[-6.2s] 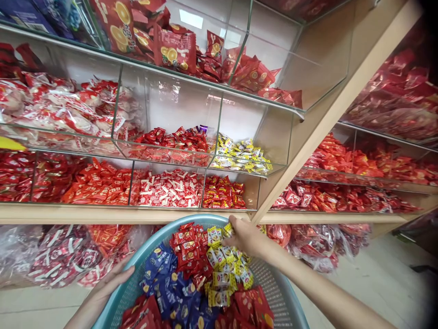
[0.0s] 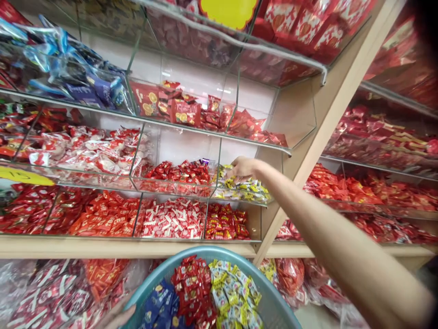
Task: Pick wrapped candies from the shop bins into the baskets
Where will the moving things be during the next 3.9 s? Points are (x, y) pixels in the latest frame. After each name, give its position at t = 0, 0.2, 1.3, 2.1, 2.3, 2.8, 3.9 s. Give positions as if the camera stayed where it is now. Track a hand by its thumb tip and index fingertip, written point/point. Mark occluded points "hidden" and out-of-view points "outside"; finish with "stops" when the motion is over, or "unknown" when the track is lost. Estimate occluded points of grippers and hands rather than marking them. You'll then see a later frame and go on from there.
blue plastic basket of candies: hidden hidden (205, 328) outside outside outside outside
handful of yellow wrapped candies: (231, 173) (245, 174) (227, 265) hidden hidden hidden hidden
right hand: (220, 177)/(227, 175) (236, 181)/(243, 180) (231, 281)/(230, 265) (234, 274)/(237, 262) (234, 270)/(239, 264) (217, 265)/(223, 260) (257, 300)/(258, 297)

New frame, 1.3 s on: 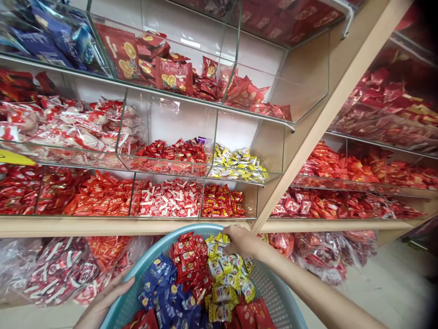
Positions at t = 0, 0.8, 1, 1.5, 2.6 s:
blue plastic basket of candies: (202, 294) (203, 297) (203, 299) (201, 300) (201, 313)
right hand: (226, 255)/(225, 241) (228, 249)/(232, 239) (229, 245)/(234, 240) (213, 242)/(218, 238) (250, 271)/(250, 268)

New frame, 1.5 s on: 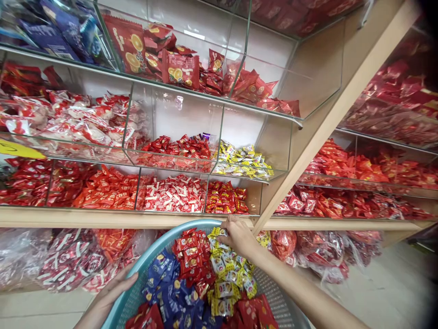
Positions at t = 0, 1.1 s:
blue plastic basket of candies: (204, 291) (204, 303)
right hand: (216, 236)/(221, 232) (252, 265)/(253, 262)

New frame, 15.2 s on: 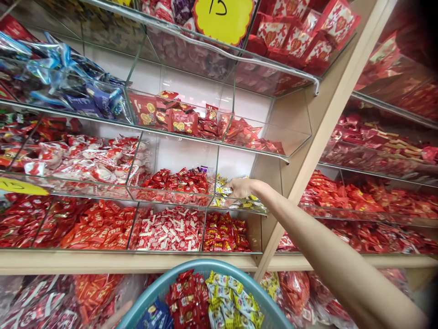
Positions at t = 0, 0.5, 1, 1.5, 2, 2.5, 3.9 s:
handful of yellow wrapped candies: (226, 191) (227, 192) (275, 206) outside outside outside outside
right hand: (226, 208)/(230, 199) (223, 205)/(227, 202) (267, 217)/(272, 219) outside outside (231, 316)/(243, 314) (209, 313)/(232, 319)

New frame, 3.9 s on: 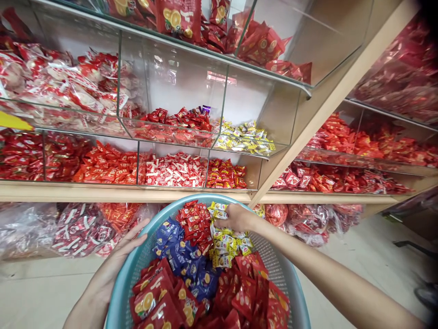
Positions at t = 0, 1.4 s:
right hand: (211, 224)/(228, 228) (237, 216)/(244, 213)

